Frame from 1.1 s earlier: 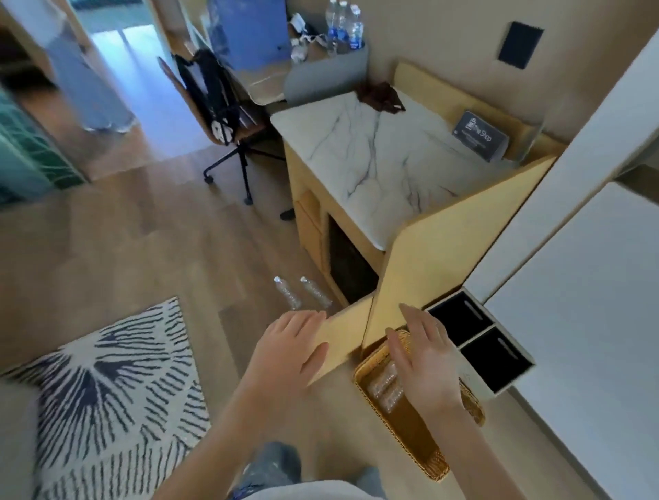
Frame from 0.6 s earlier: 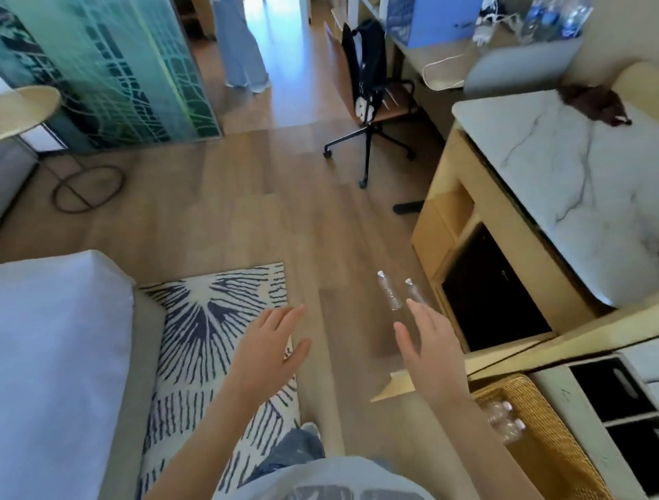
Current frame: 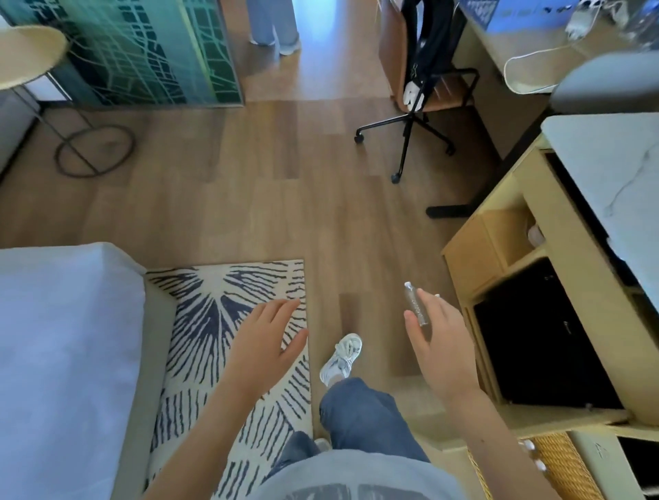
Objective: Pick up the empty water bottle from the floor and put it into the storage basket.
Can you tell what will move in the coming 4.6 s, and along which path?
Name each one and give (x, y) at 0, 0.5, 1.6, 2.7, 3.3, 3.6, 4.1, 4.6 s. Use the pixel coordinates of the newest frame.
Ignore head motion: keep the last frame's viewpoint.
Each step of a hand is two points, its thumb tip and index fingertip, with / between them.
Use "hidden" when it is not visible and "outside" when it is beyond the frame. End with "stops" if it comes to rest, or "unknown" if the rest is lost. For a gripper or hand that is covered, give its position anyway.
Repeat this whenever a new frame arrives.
empty clear plastic bottle with white cap: (416, 304) (416, 304) (416, 304) (416, 302) (419, 288) (432, 250) (504, 119) (604, 42)
empty clear plastic bottle with white cap: (447, 316) (447, 316) (447, 316) (444, 311) (443, 309) (452, 283) (542, 172) outside
left hand: (305, 327)/(298, 305) (358, 145)/(346, 140) (519, 181)/(526, 176) (421, 304)/(410, 303) (425, 293)/(416, 291) (438, 258)/(429, 252) (507, 138)/(498, 124) (600, 73)/(603, 40)
right hand: (410, 313)/(418, 295) (452, 174)/(460, 171) (568, 217)/(583, 221) (434, 308)/(448, 302) (436, 301)/(446, 303) (448, 270)/(461, 276) (535, 158)/(553, 165) (655, 86)/outside

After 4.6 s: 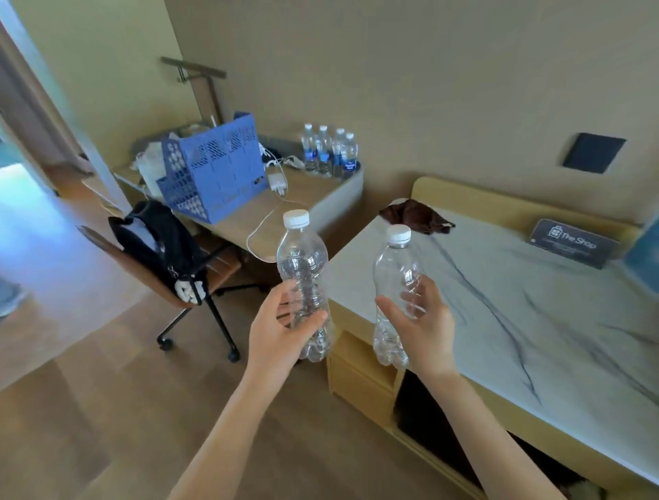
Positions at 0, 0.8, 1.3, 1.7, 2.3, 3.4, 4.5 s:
empty clear plastic bottle with white cap: (306, 287) (391, 324) (468, 489) outside hidden hidden outside
empty clear plastic bottle with white cap: (395, 297) (480, 402) outside hidden hidden hidden outside
left hand: (327, 313)/(303, 282) (394, 359)/(393, 320) outside/(475, 474) outside unknown
right hand: (376, 297)/(407, 274) (463, 388)/(506, 393) outside unknown

